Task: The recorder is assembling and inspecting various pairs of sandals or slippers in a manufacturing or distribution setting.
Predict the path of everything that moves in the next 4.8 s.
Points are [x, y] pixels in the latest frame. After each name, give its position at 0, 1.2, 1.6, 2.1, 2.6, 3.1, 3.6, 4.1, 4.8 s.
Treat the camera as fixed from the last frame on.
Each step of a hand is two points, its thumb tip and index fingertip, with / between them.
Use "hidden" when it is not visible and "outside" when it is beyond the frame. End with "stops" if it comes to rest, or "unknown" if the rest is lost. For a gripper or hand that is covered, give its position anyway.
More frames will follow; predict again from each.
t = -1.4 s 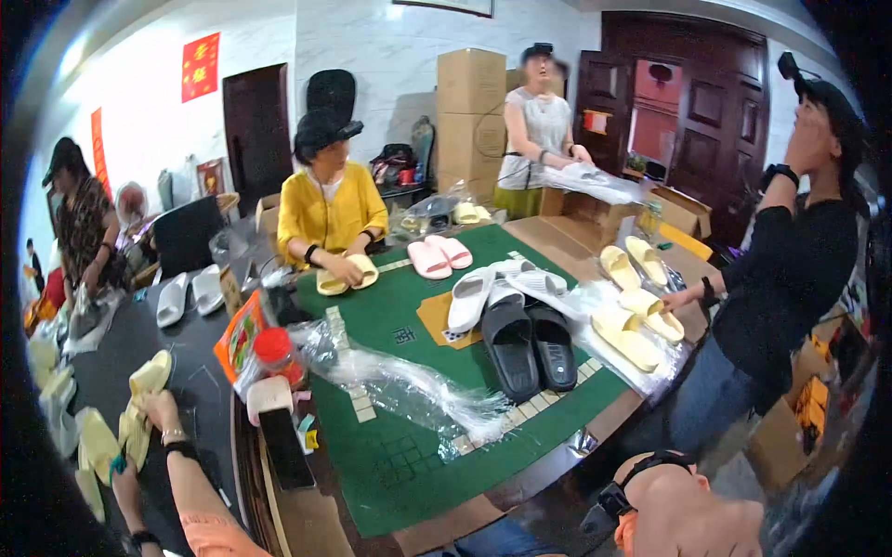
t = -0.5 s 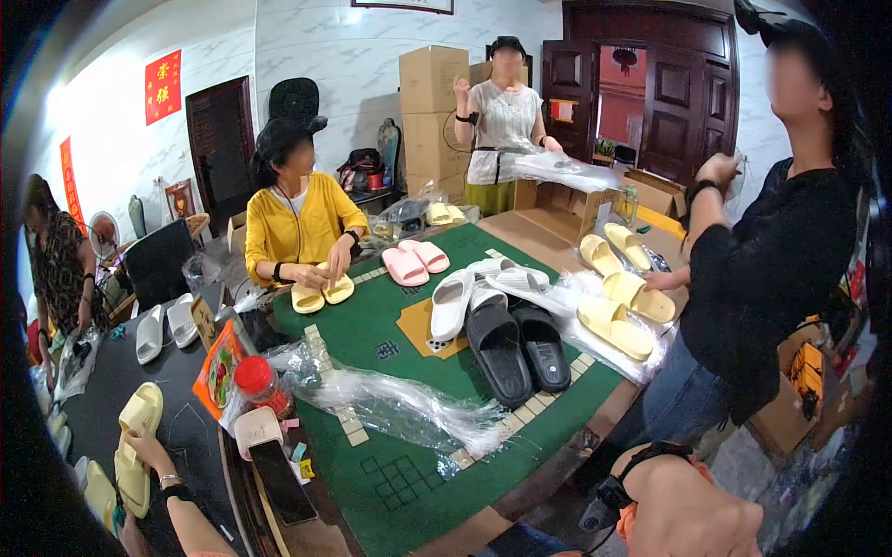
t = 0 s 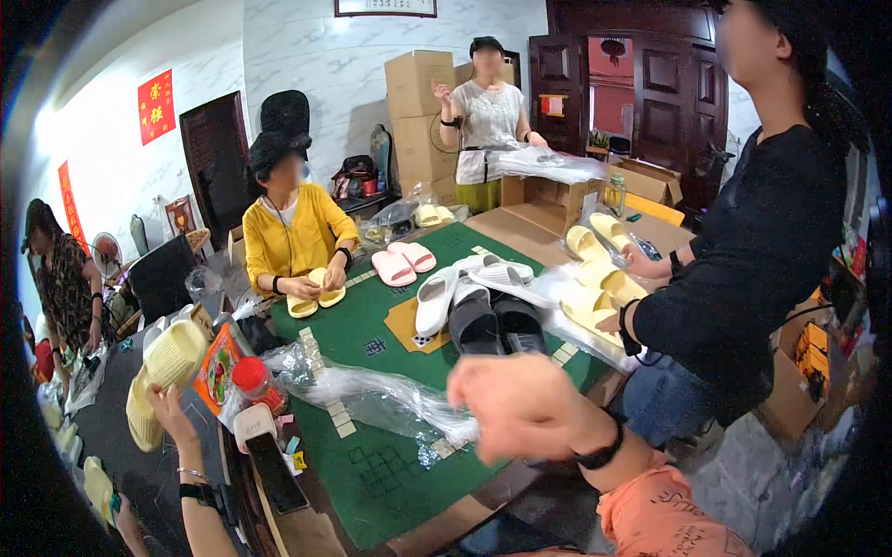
pale yellow slipper (left foot): [145, 408] [444, 429] [415, 443] [406, 440] [401, 467] [372, 502] [359, 490] [349, 503] [346, 508]
pale yellow slipper (right foot): [173, 358] [453, 339] [446, 349] [448, 347] [452, 386] [443, 452] [433, 448] [423, 468] [422, 471]
left hand: [168, 389]/[160, 384] [400, 474]/[411, 461] [393, 481]/[402, 469] [383, 488]/[390, 474] [317, 457]/[324, 440] [363, 441]/[352, 427] [422, 460]/[387, 448] [416, 479]/[382, 469] [413, 480]/[381, 470]
right hand: [494, 443]/[508, 452] [451, 404]/[438, 377] [436, 413]/[441, 378] [445, 415]/[447, 379] [480, 400]/[463, 404] [466, 456]/[462, 437] [461, 448]/[457, 423] [453, 466]/[448, 449] [494, 408]/[495, 400]

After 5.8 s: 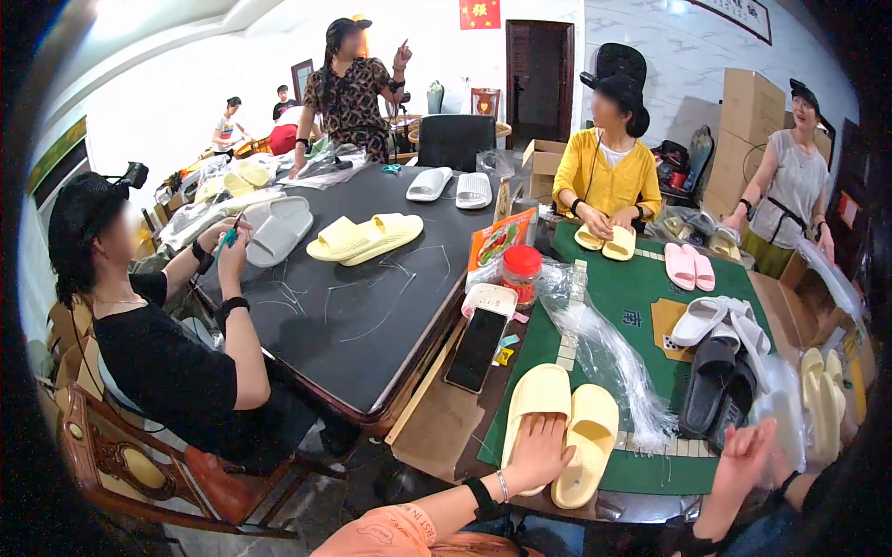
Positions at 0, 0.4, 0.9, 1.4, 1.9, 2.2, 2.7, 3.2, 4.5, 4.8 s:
left hand: [575, 445]/[560, 414] [579, 458]/[580, 433] [568, 433]/[579, 419] [518, 390]/[526, 381] [499, 380]/[508, 376] [506, 390]/[516, 386] [509, 396]/[519, 391] [501, 399]/[510, 400] [523, 421]/[534, 416] [524, 420]/[536, 416]
right hand: [771, 431]/[759, 435] [621, 462]/[632, 453] [619, 456]/[620, 450] [664, 421]/[662, 417] [655, 428]/[654, 428] [653, 427]/[653, 423] [660, 431]/[655, 427] [653, 416]/[652, 404] [659, 430]/[658, 423] [660, 424]/[658, 415]

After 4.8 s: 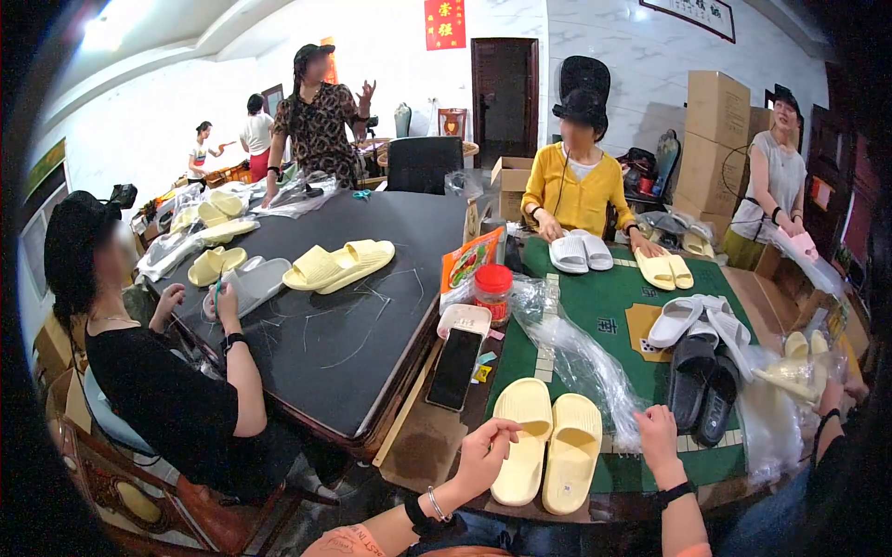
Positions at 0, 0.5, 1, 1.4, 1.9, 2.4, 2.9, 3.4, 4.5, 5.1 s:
thin clear plastic tie: hidden hidden hidden hidden [635, 424] [612, 442] [539, 428] [521, 406] hidden hidden
left hand: [505, 433]/[517, 428] [507, 434]/[517, 429] [496, 431]/[506, 434] [564, 415]/[573, 405] [610, 423]/[620, 422] [611, 435]/[619, 431] [545, 379]/[546, 376] [541, 386]/[535, 391] [524, 389]/[515, 390] [521, 382]/[523, 382]
right hand: [645, 424]/[641, 416] [651, 428]/[647, 421] [631, 436]/[632, 430] [647, 414]/[644, 412] [651, 429]/[648, 426] [601, 463]/[594, 454] [538, 465]/[528, 469] [505, 422]/[502, 432] [499, 416]/[497, 420] [498, 414]/[492, 415]

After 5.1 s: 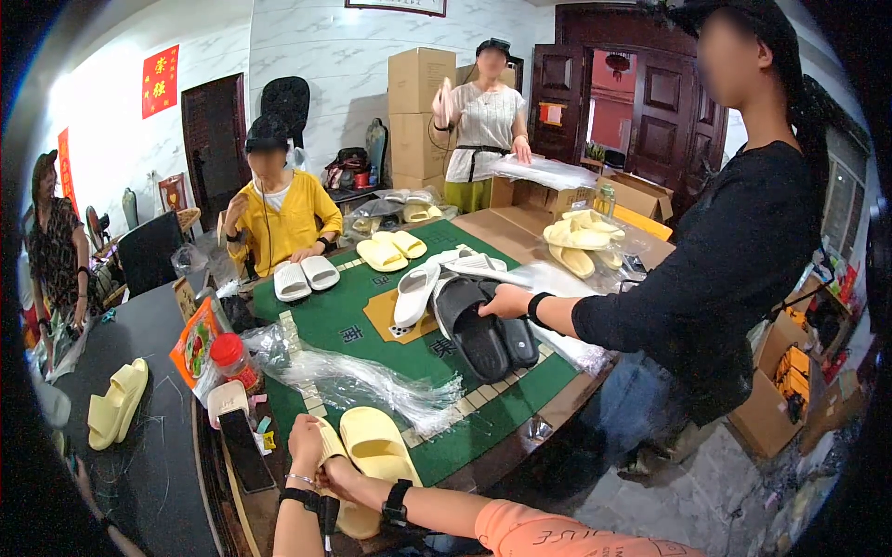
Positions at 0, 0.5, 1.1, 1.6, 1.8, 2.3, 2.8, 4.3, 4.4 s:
thin clear plastic tie: hidden [354, 448] [365, 436] [365, 442] [360, 436] [350, 435] [315, 409] stops
left hand: [306, 429]/[308, 428] [295, 423]/[298, 420] [315, 405]/[318, 403] [348, 419]/[343, 426] [348, 418]/[344, 425] [345, 417]/[342, 420] [313, 413]/[318, 416] stops
right hand: [313, 467]/[309, 471] [424, 476]/[416, 478] [428, 483]/[424, 480] [401, 486]/[397, 479] [383, 477]/[376, 467] [367, 473]/[365, 466] [320, 418]/[321, 410] [320, 410]/[321, 411] [320, 410]/[321, 411]

